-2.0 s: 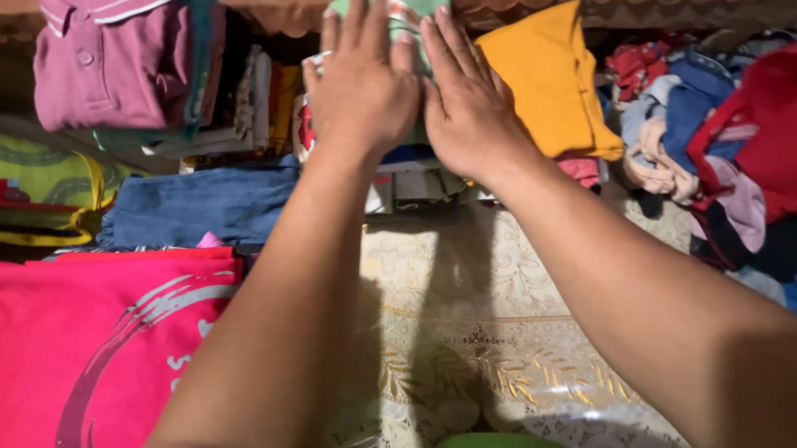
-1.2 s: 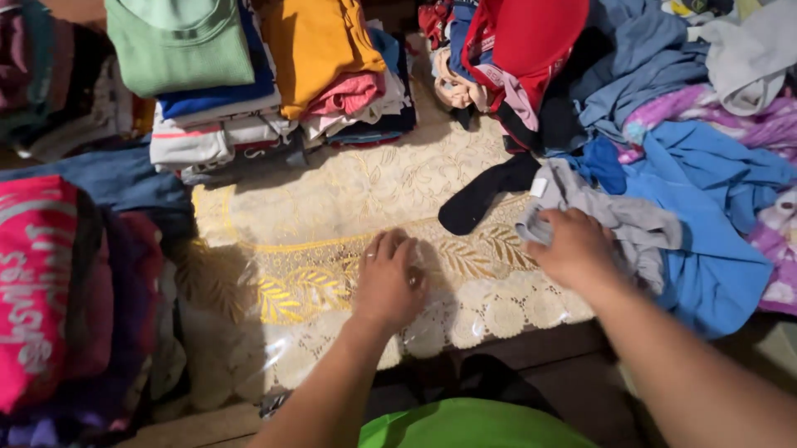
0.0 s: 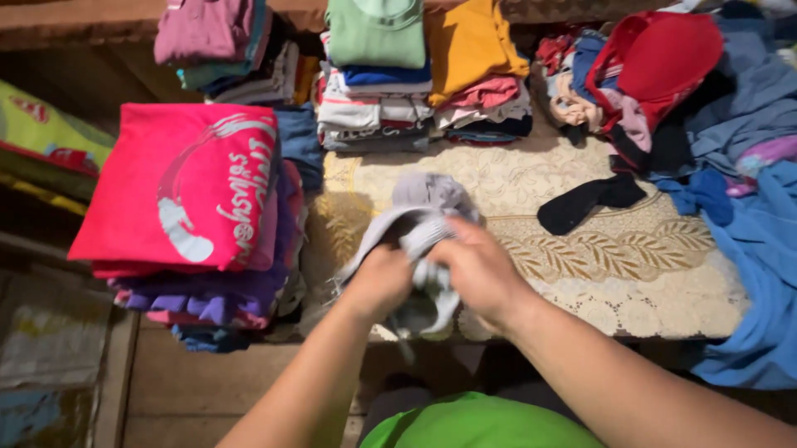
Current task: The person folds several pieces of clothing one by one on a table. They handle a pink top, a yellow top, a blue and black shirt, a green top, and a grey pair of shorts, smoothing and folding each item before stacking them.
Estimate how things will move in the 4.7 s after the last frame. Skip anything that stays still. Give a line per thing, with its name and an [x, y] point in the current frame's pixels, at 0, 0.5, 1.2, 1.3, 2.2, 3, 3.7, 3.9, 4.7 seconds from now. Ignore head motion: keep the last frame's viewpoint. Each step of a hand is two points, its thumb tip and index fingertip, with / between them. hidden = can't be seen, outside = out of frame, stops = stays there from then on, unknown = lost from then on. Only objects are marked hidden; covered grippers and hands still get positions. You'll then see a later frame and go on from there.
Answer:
grey shorts: [417, 249] [393, 232] [460, 196] [427, 197] [458, 244] [430, 195] [450, 230] [470, 226] [489, 179]
left hand: [420, 250]/[426, 240] [388, 208]/[375, 199] [447, 156]/[468, 152] [473, 186]/[472, 166] [341, 255]/[348, 255] [466, 167]/[465, 166] [497, 223]/[494, 221] [504, 224]/[504, 221] [371, 147]/[350, 134]
right hand: [424, 257]/[405, 249] [427, 248]/[410, 262] [524, 189]/[517, 227] [495, 200]/[482, 247] [546, 195]/[531, 202] [472, 203]/[485, 176] [489, 183]/[455, 201] [472, 198]/[449, 229] [628, 129]/[580, 133]

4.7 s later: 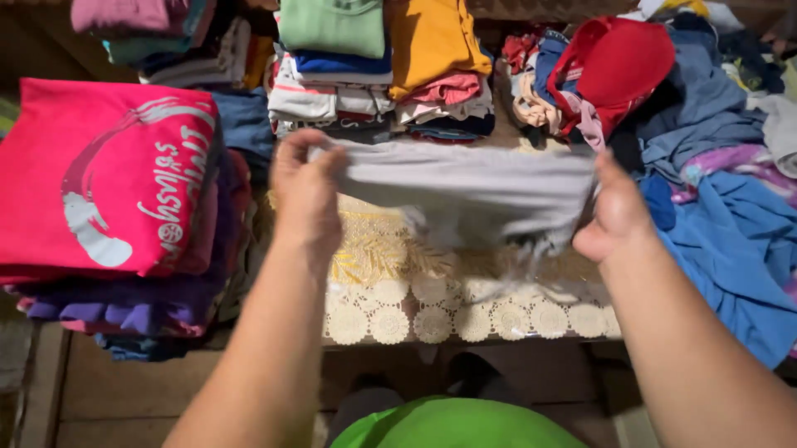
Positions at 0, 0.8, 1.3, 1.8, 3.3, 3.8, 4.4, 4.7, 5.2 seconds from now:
grey shorts: [461, 193] [413, 230] [410, 243] [407, 237] [421, 255] [430, 241] [424, 235] [425, 245] [429, 244]
left hand: [334, 155]/[311, 141] [370, 206]/[388, 192] [343, 184]/[357, 168] [328, 188]/[362, 181] [320, 305]/[339, 285] [390, 222]/[383, 192] [405, 233]/[370, 185] [395, 228]/[372, 193] [389, 230]/[373, 192]
right hand: [601, 144]/[554, 146] [453, 269]/[433, 249] [455, 277]/[441, 261] [428, 322]/[438, 300] [535, 303]/[528, 282] [466, 180]/[459, 171] [488, 205]/[489, 194] [468, 221]/[471, 211] [490, 194]/[495, 188]

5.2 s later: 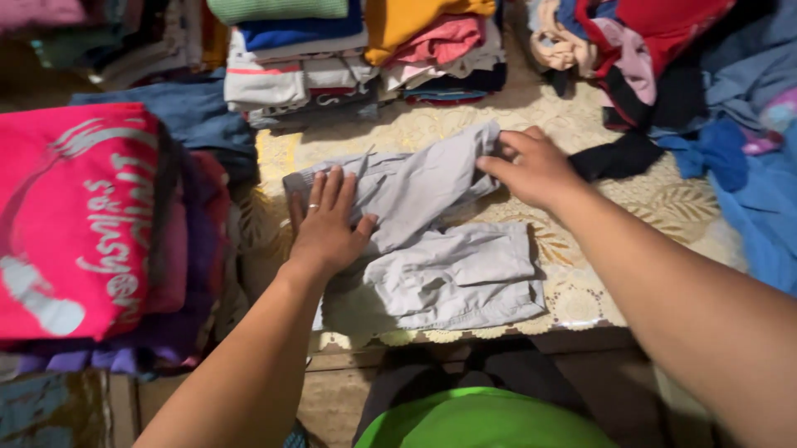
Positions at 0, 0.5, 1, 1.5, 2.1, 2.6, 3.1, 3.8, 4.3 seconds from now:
grey shorts: [417, 236] [424, 238] [417, 211] [412, 179] [414, 224] [391, 191] [366, 199] [404, 246] [403, 245]
left hand: [372, 220]/[349, 175] [385, 227]/[346, 173] [313, 169]/[290, 150] [300, 127]/[305, 111] [369, 223]/[381, 187] [314, 178]/[345, 182] [296, 213]/[315, 116] [293, 242]/[279, 260] [310, 252]/[278, 231]
right hand: [490, 164]/[497, 153] [501, 192]/[501, 181] [469, 127]/[471, 109] [533, 108]/[524, 92] [439, 246]/[434, 164] [445, 161]/[413, 100] [432, 243]/[409, 172] [524, 218]/[541, 234] [490, 227]/[514, 187]

